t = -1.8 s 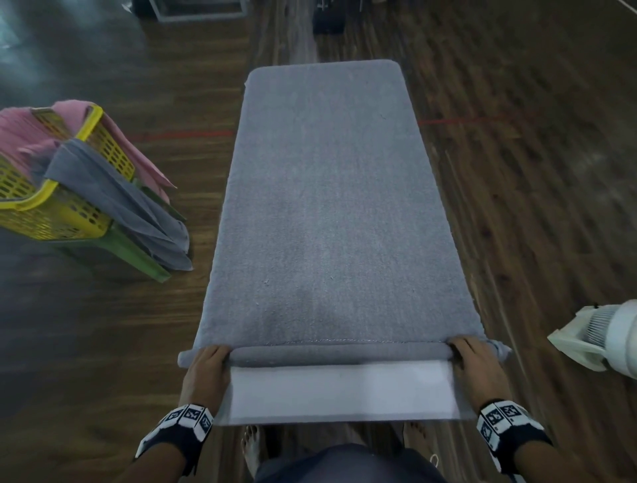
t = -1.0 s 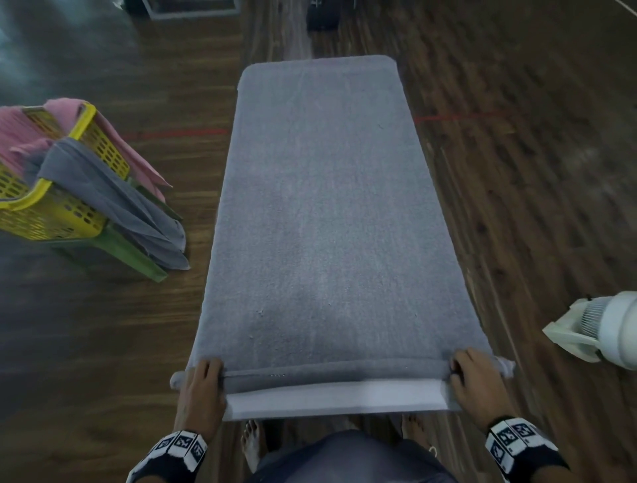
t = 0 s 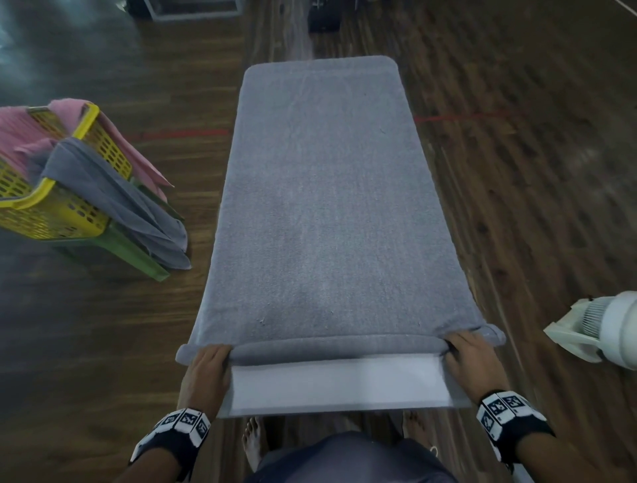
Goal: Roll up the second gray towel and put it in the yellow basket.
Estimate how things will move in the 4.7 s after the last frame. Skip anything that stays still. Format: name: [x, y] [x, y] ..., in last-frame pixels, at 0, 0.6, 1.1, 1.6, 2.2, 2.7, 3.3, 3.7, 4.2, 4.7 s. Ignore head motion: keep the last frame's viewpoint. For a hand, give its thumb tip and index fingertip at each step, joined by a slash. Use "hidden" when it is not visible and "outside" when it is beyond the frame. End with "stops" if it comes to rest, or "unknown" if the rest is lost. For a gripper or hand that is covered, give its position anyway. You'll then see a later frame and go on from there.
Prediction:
gray towel: [329, 219] [330, 223] [331, 223] [334, 255] [332, 247] [333, 236] [331, 228] [329, 224] [331, 232] [331, 254]
left hand: [225, 374]/[231, 357] [225, 379]/[233, 359] [229, 367]/[236, 354] [230, 405]/[237, 402] [236, 403]/[237, 379] [237, 394]/[232, 361] [239, 379]/[241, 353] [241, 372]/[244, 338] [245, 367]/[249, 359] [238, 381]/[233, 359]
right hand: [453, 364]/[445, 350] [445, 372]/[441, 353] [439, 360]/[435, 341] [457, 387]/[450, 383] [461, 379]/[450, 362] [445, 363]/[442, 339] [443, 348]/[439, 328] [440, 342]/[433, 312] [442, 351]/[434, 330] [444, 364]/[438, 340]

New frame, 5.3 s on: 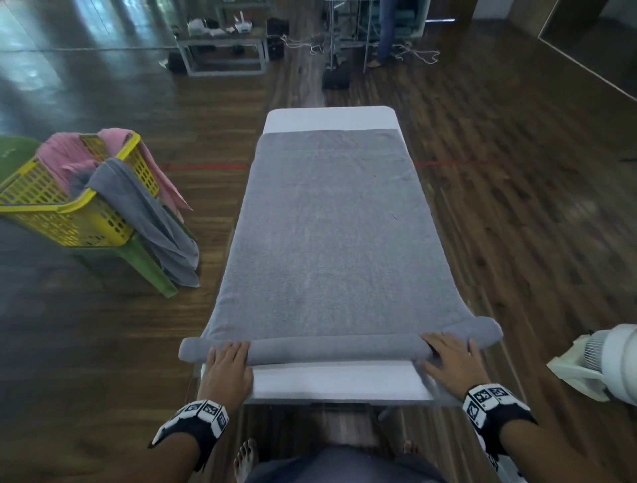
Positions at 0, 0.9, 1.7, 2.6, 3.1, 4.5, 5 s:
gray towel: [335, 257] [336, 269] [335, 266] [341, 277] [340, 285] stops
left hand: [248, 374]/[247, 357] [245, 390]/[244, 381] [241, 351]/[241, 342] [256, 389]/[262, 364] [247, 364]/[254, 353] [252, 384]/[252, 363] [247, 382]/[252, 362]
right hand: [422, 358]/[422, 337] [424, 365]/[421, 348] [427, 333]/[420, 321] [446, 373]/[438, 352] [435, 355]/[430, 346] [429, 357]/[418, 333] [422, 361]/[416, 339]

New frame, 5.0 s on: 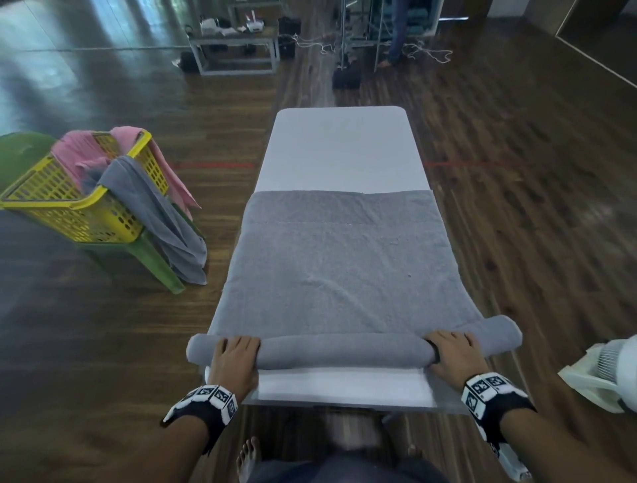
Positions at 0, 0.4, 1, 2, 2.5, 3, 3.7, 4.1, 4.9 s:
gray towel: [346, 286] [345, 285] [348, 291] [349, 304] [349, 313] [349, 318] [350, 308] [346, 278] [349, 321]
left hand: [250, 383]/[256, 362] [261, 370]/[257, 349] [254, 373]/[252, 360] [260, 367]/[255, 356] [258, 358]/[256, 346] [258, 354]/[256, 345] [260, 341]/[252, 317] [251, 286]/[242, 272] [354, 353]/[338, 359]
right hand: [428, 367]/[423, 344] [429, 359]/[422, 332] [436, 351]/[424, 330] [440, 353]/[429, 336] [442, 351]/[431, 331] [447, 344]/[440, 339] [421, 320]/[423, 296] [419, 273]/[423, 262] [346, 321]/[378, 308]

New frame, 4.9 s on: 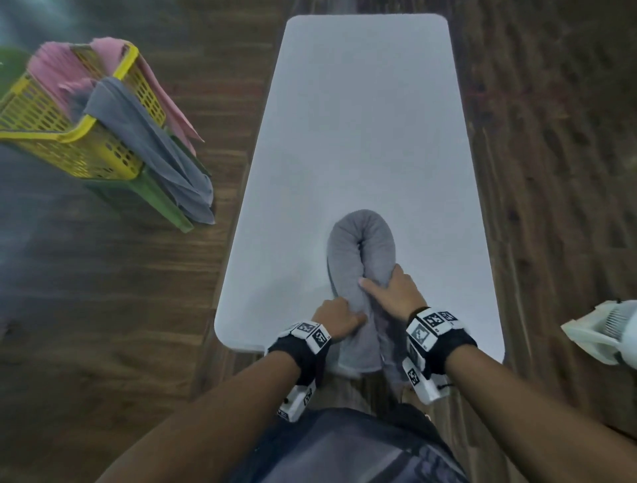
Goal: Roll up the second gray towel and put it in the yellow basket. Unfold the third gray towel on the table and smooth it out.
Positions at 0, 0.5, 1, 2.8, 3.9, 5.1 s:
gray towel: [362, 284] [302, 274] hidden hidden [29, 87] hidden
gray towel: [154, 147] [154, 147] [154, 147] [154, 147] [146, 143] outside
left hand: [366, 317]/[349, 319] [249, 413]/[251, 408] unknown
right hand: [360, 284]/[395, 270] [295, 292]/[318, 248] unknown

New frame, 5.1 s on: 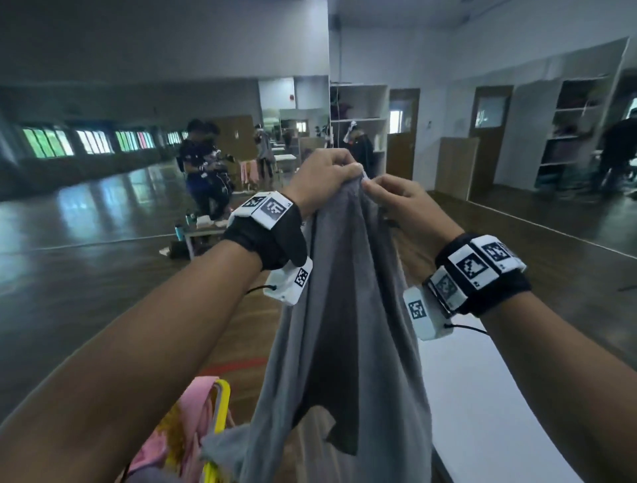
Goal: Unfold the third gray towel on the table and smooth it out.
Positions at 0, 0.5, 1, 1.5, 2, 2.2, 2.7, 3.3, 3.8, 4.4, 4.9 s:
gray towel: [343, 334] [365, 418] [352, 402] [326, 423] [345, 409] [340, 422] [354, 410] [335, 422] [344, 431] [340, 398] [342, 405]
left hand: [359, 171]/[358, 181] [356, 270]/[358, 287] [340, 304]/[328, 331] [339, 289]/[326, 315] [345, 307]/[331, 327] [360, 297]/[339, 320] [330, 267]/[323, 282] [358, 279]/[348, 287] [350, 286]/[355, 298] [346, 276]/[343, 298] [343, 283]/[350, 304]
right hand: [364, 185]/[357, 201] [356, 282]/[346, 294] [389, 272]/[378, 279] [330, 315]/[326, 332] [364, 289]/[353, 299] [348, 311]/[337, 325] [356, 297]/[360, 318] [352, 276]/[345, 269] [355, 274]/[354, 278] [355, 263]/[347, 272] [358, 271]/[359, 289]

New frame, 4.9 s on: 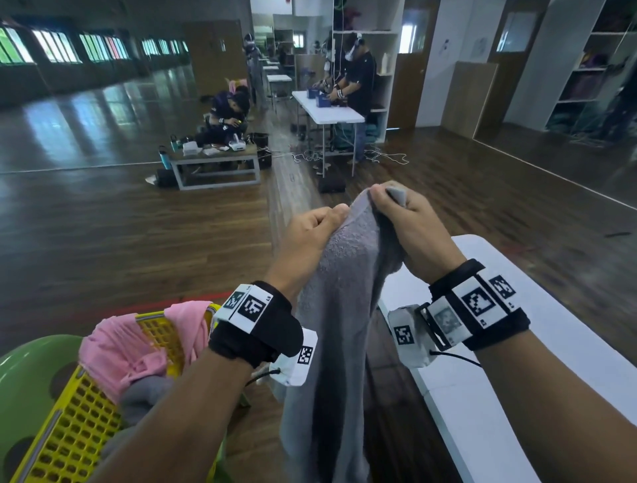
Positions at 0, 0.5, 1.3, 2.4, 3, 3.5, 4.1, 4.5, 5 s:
gray towel: [336, 329] [344, 392] [342, 403] [339, 394] [340, 399] [342, 406] [325, 396] [324, 332] [355, 242]
left hand: [348, 201]/[354, 226] [353, 294]/[333, 326] [337, 310]/[333, 335] [335, 299]/[340, 331] [332, 299]/[317, 336] [335, 299]/[324, 336] [316, 280]/[290, 313] [332, 244]/[318, 271] [353, 191]/[331, 213]
right hand: [366, 188]/[364, 210] [357, 287]/[355, 307] [330, 331]/[340, 345] [352, 309]/[345, 311] [349, 307]/[348, 319] [334, 320]/[330, 327] [324, 315]/[328, 323] [322, 274]/[320, 272] [379, 191]/[376, 194]

